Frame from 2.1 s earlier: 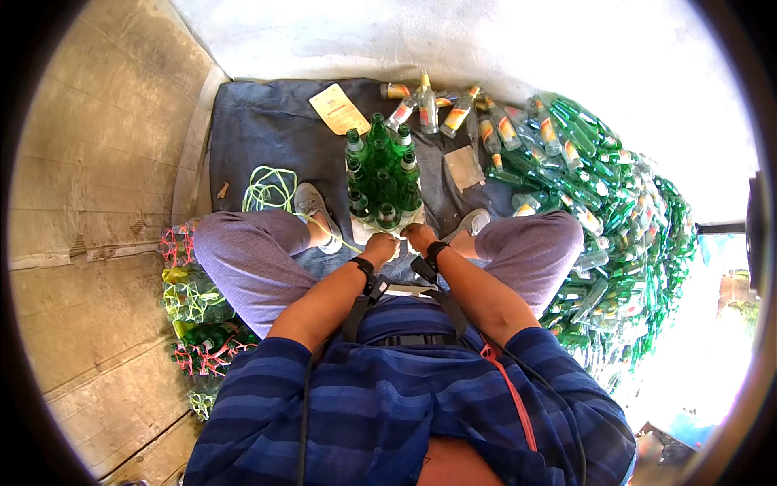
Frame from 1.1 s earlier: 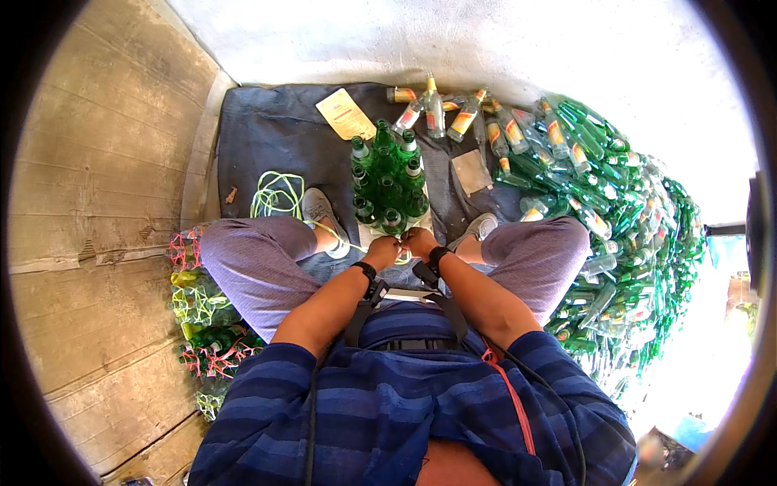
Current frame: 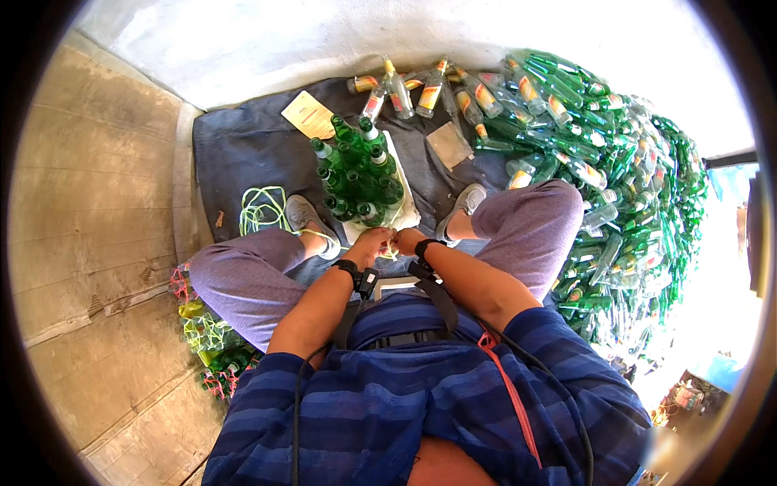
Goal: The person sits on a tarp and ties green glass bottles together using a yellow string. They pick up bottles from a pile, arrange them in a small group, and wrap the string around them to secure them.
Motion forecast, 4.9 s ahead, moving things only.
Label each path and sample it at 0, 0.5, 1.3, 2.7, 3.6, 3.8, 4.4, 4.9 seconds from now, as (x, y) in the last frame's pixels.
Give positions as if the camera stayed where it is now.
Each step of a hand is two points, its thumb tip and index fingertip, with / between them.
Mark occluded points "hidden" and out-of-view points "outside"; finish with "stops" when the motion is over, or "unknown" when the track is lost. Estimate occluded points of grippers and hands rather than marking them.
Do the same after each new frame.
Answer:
yellow-green string: (390, 249) (390, 227) (392, 232) (394, 225) (395, 233) stops
right hand: (396, 252)/(397, 245) (388, 232)/(400, 222) (399, 238)/(404, 237) (400, 234)/(404, 232) (394, 223)/(396, 223) (393, 221)/(391, 220) (397, 229)/(394, 227) (398, 223)/(396, 228)

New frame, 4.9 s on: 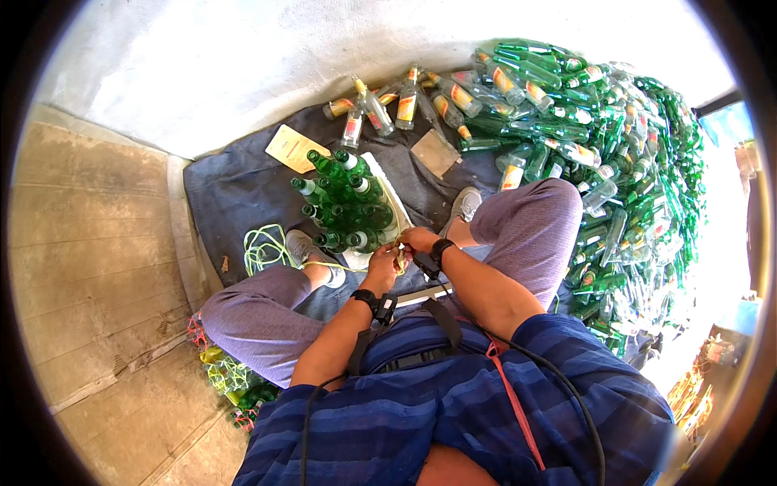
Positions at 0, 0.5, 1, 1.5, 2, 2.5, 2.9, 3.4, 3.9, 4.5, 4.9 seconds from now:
left hand: (397, 246)/(402, 244) (402, 247)/(406, 248) (399, 255)/(402, 251) (398, 254)/(402, 258) (400, 255)/(400, 261) (399, 258)/(398, 263) (393, 266)/(389, 266) (387, 273)/(383, 271) (397, 270)/(404, 264) (410, 271)/(413, 273) (416, 272)/(415, 270)
right hand: (398, 242)/(396, 246) (401, 245)/(403, 246) (404, 265)/(413, 265) (401, 255)/(409, 251) (393, 238)/(399, 239) (395, 233)/(394, 239) (394, 236)/(396, 238) (394, 244)/(397, 242) (405, 264)/(404, 257) (413, 265)/(415, 259) (409, 256)/(405, 249)

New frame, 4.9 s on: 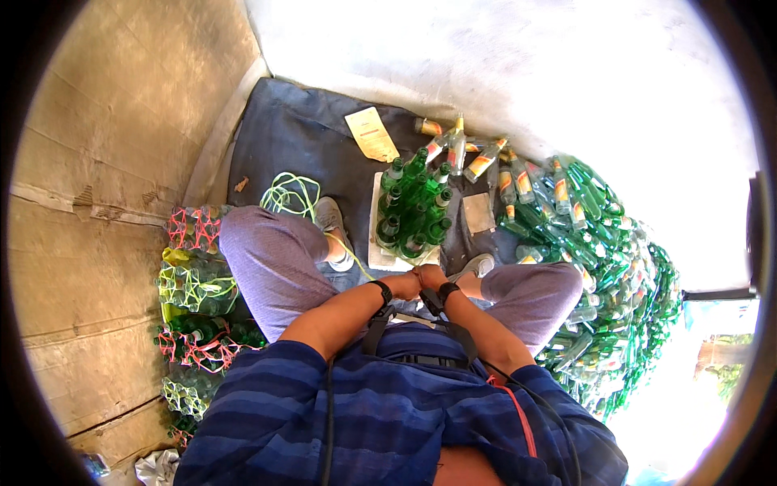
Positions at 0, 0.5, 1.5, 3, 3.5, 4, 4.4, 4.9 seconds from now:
yellow-green string: (410, 265) (412, 284) (394, 262) (395, 266) (399, 257) (395, 255) (401, 256) (409, 264)
left hand: (414, 297)/(413, 295) (395, 298)/(399, 302) (402, 274)/(397, 280) (390, 281)/(385, 282) (379, 253)/(376, 255) (391, 225)/(384, 228) (411, 218)/(403, 219) (423, 238)/(417, 238)
right hand: (413, 281)/(413, 274) (407, 263)/(403, 269) (393, 275)/(395, 270) (397, 270)/(397, 268) (411, 259)/(414, 267) (413, 244)/(411, 230) stops

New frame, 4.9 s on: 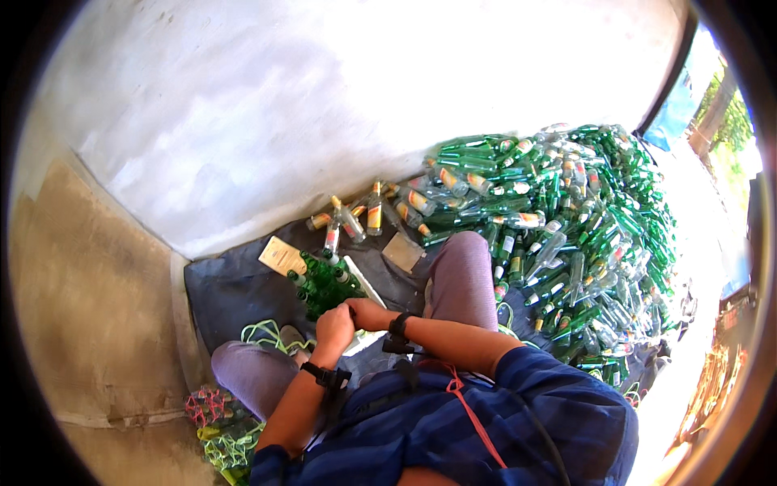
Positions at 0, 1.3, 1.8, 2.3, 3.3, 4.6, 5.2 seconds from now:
yellow-green string: (357, 335) (342, 331) (317, 321) (298, 295) (296, 252) (319, 251) (311, 252)
left hand: (348, 311)/(347, 314) (326, 336)/(333, 332) (295, 318)/(298, 315) (283, 279)/(284, 277) (298, 251)/(293, 251) (314, 253)/(310, 260) (348, 273)/(346, 276)
right hand: (347, 321)/(346, 311) (344, 315)/(342, 313) (338, 310)/(337, 309) (328, 249)/(328, 249) (298, 258)/(304, 252) (326, 254)/(325, 253) (327, 254)/(330, 258)

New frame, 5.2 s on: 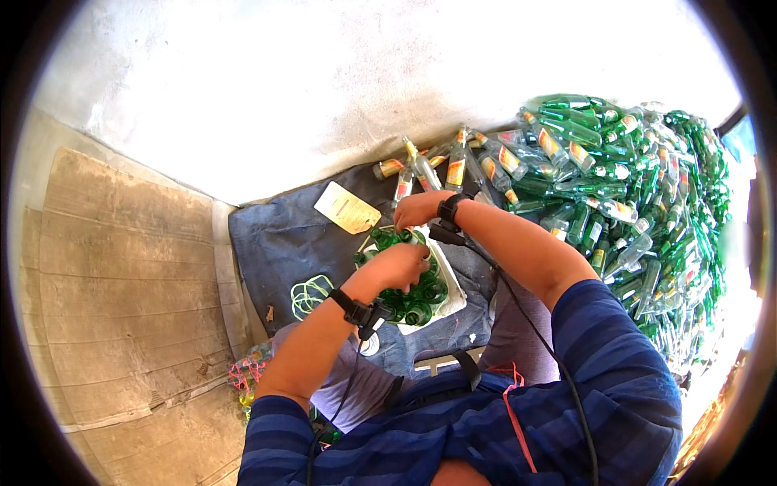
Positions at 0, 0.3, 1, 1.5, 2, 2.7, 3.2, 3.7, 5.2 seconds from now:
yellow-green string: (379, 228) (379, 229) (423, 255) (439, 291) (434, 270) (439, 278) (442, 287) (442, 293) (418, 300)
left hand: (426, 265)/(423, 266) (425, 279)/(420, 275) (424, 288)/(422, 284) (439, 318)/(434, 304) (403, 315)/(404, 304) (417, 318)/(407, 305) (421, 316)/(411, 307) (424, 308)/(415, 299) (415, 306)/(417, 296)
right hand: (399, 229)/(400, 231) (397, 229)/(398, 233) (417, 255)/(422, 246) (435, 264)/(434, 265) (440, 272)/(437, 273) (440, 292)/(433, 297) (444, 297)/(444, 299) (445, 314)/(446, 310) (417, 299)/(420, 298)

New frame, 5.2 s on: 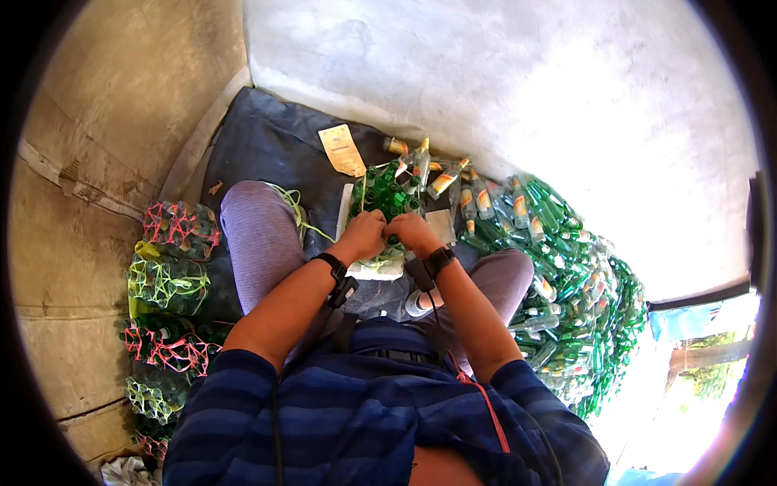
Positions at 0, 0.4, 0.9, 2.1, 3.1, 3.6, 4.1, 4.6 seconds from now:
left hand: (379, 241)/(384, 235) (381, 238)/(383, 236) (376, 235)/(384, 233) (389, 242)/(386, 240) (384, 236)/(384, 236) (375, 227)/(377, 226) (367, 218)/(368, 214) (372, 205)/(373, 203)
right hand: (389, 233)/(389, 236) (396, 226)/(399, 228) (404, 244)/(401, 247) (383, 248)/(387, 252) (384, 251)/(387, 253) (397, 246)/(394, 254) (392, 248)/(388, 253) (391, 243)/(384, 249)

